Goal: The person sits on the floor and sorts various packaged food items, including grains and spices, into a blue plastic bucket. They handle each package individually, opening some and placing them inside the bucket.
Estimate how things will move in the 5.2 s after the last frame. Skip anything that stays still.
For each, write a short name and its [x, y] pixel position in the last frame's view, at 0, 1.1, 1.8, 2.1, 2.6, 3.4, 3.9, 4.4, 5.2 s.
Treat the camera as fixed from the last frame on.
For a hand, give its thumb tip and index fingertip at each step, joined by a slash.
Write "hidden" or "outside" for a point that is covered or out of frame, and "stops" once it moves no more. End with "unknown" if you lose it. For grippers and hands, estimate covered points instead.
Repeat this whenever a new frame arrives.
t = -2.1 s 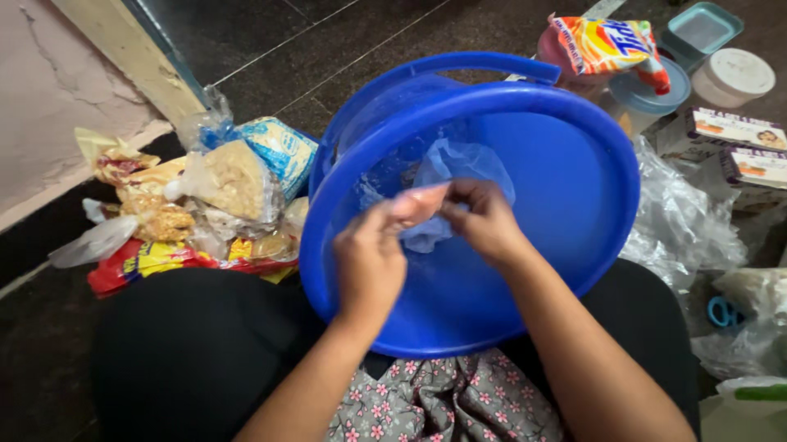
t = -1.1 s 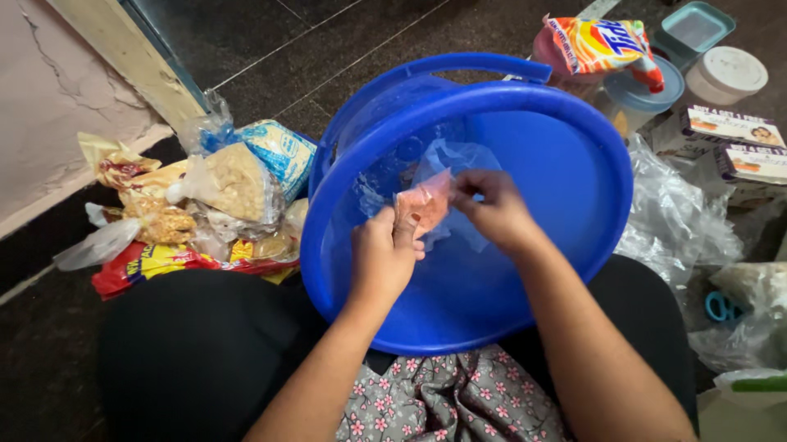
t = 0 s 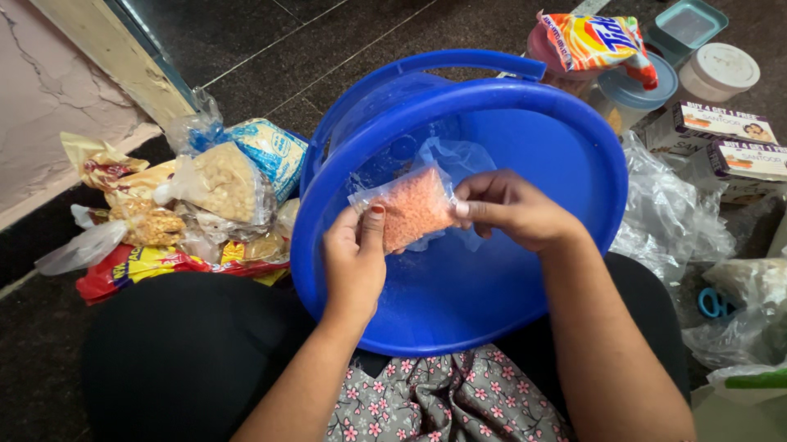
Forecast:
left hand: [379, 206]/[390, 203] [404, 218]/[386, 195] [412, 223]/[387, 206] [415, 223]/[391, 207] [410, 219]/[383, 208] [395, 215]/[397, 209] [393, 216]/[397, 209] [385, 211]/[400, 212] [397, 220]/[400, 215]
right hand: [460, 208]/[456, 214] [453, 204]/[452, 213] [453, 204]/[450, 210] [452, 205]/[447, 209] [451, 205]/[449, 213] [455, 195]/[452, 207] [450, 198]/[449, 208] [452, 192]/[450, 204] [457, 181]/[457, 193]

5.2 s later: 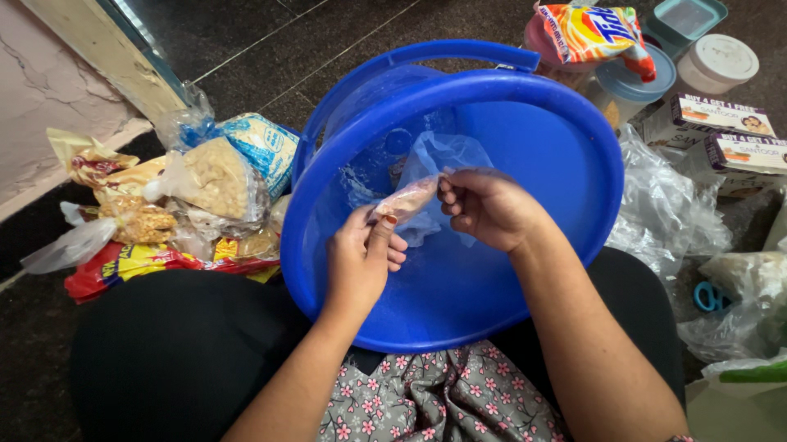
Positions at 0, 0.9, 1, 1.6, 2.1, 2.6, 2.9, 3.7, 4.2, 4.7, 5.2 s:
small clear packet of orange lentils: [407, 200] [405, 206] [406, 205] [411, 204] [414, 203] [410, 202] [416, 208] [400, 213] [401, 222] [394, 223] [392, 216]
left hand: [391, 215]/[394, 211] [380, 211]/[393, 230] [380, 210]/[394, 228] [388, 214]/[398, 226] [392, 217]/[396, 224] [385, 213]/[392, 215] [384, 214]/[388, 208] [369, 225]/[371, 211] [382, 231]/[385, 224] [379, 222]/[382, 226] [374, 222]/[377, 214]
right hand: [451, 176]/[451, 188] [436, 214]/[427, 202] [436, 215]/[426, 200] [440, 213]/[428, 195] [441, 214]/[430, 195] [437, 213]/[430, 197] [426, 231]/[416, 199] [488, 151]/[463, 146] [463, 163]/[446, 154] [501, 134]/[424, 167] [490, 149]/[489, 125]

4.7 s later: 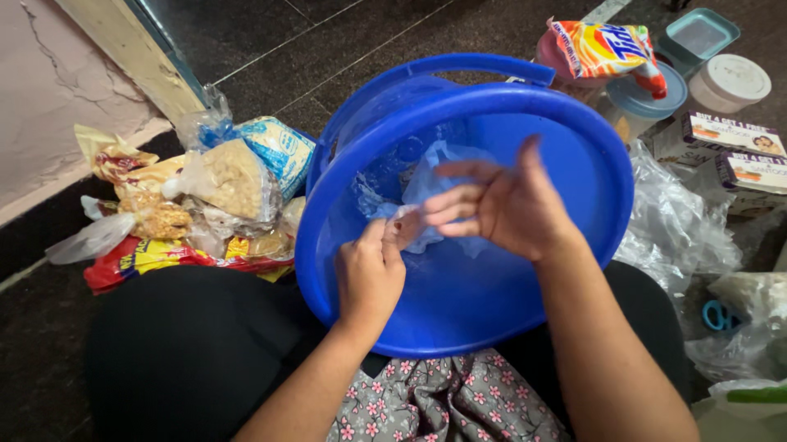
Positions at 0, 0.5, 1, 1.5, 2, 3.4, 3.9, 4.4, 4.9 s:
small clear packet of orange lentils: [406, 226] [405, 220] [406, 227] [423, 232] [420, 227] [438, 192] [430, 191] outside hidden
left hand: [391, 225]/[394, 229] [387, 225]/[390, 216] [384, 233]/[400, 222] [401, 234]/[414, 222] [399, 223]/[382, 211] [397, 235]/[368, 191] [398, 241]/[392, 206] [404, 244]/[399, 222] [406, 247]/[401, 222]
right hand: [516, 142]/[437, 172] [504, 156]/[502, 133] [451, 188]/[442, 162] [438, 211]/[423, 213] [447, 209]/[443, 202] [460, 195]/[463, 180] [453, 194]/[446, 184] outside [645, 190]/[643, 189]

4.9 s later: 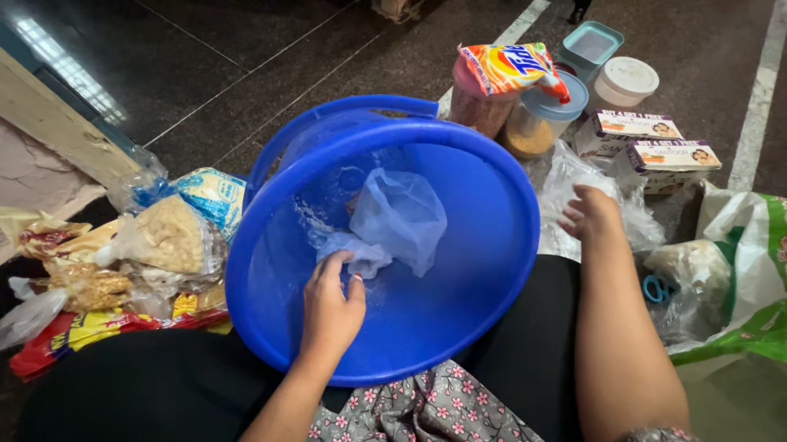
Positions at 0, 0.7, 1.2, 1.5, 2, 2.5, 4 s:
brown spice packet with red label: hidden hidden [361, 206] [361, 206] [371, 201] [398, 186] [373, 251]
empty translucent plastic bag: [400, 217] [375, 209] [398, 233] [415, 283] [383, 266] [393, 267] [366, 214]
small crumpled plastic bag: [357, 254] [334, 257] [294, 246] [277, 232] stops
left hand: [356, 275]/[349, 251] [362, 280]/[355, 265] [357, 281]/[344, 261] [397, 314]/[390, 284] [408, 320]/[393, 292] [403, 320]/[389, 285] [334, 267]/[337, 258]
right hand: [578, 186]/[577, 185] [382, 253]/[364, 214] [411, 257]/[388, 231] [400, 261]/[394, 258] [370, 199]/[393, 199] [407, 173]/[407, 173] [416, 235]/[413, 216]

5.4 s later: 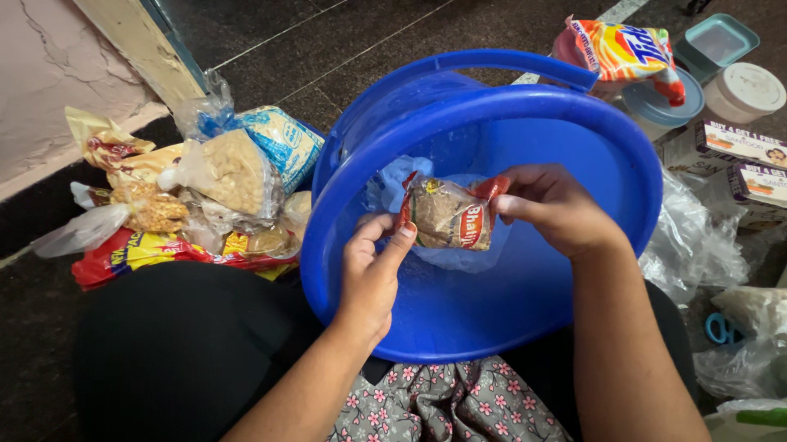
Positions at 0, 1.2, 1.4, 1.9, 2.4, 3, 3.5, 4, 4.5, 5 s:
brown spice packet with red label: [449, 214] [455, 231] [455, 231] [454, 231] [455, 230] [455, 231] [454, 231] [453, 231] [453, 230] [455, 220]
left hand: [410, 229]/[413, 224] [410, 228]/[421, 229] [412, 230]/[420, 231] [420, 235]/[420, 234] [422, 237]/[421, 238] [421, 236]/[420, 239] [421, 234]/[420, 237] [420, 235]/[419, 238] [422, 235]/[421, 238] [427, 237]/[429, 230]
right hand: [498, 201]/[489, 199] [500, 196]/[490, 196] [499, 196]/[488, 198] [501, 194]/[488, 192] [499, 192]/[489, 192] [494, 192]/[489, 194] [492, 191]/[491, 195] [490, 192]/[489, 197] [491, 191]/[488, 194] [491, 181]/[487, 184]

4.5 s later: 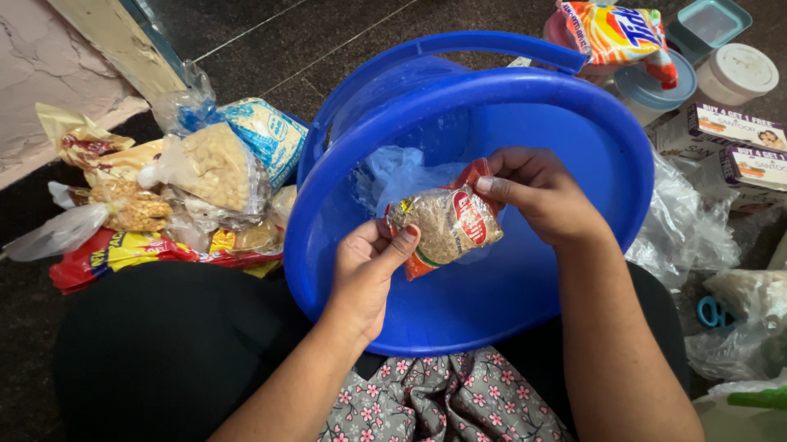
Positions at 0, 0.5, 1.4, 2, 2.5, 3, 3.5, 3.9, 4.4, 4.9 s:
brown spice packet with red label: [444, 225] [446, 215] [442, 215] [431, 209] [422, 202] [432, 199] [435, 215] [448, 220] [445, 225] [429, 215]
left hand: [412, 231]/[411, 234] [417, 233]/[419, 225] [412, 230]/[412, 232] [405, 228]/[398, 226] [450, 264]/[447, 253] [447, 260]/[446, 247] [427, 239]/[403, 213] [425, 242]/[407, 224] [419, 236]/[409, 229] [416, 230]/[401, 225]
right hand: [482, 184]/[479, 187] [482, 174]/[478, 177] [478, 180]/[469, 171] [471, 178]/[471, 175] [442, 213]/[432, 211] [452, 220]/[436, 204] [452, 229]/[430, 195] [458, 234]/[444, 219] [454, 247]/[439, 221] [446, 221]/[425, 189]

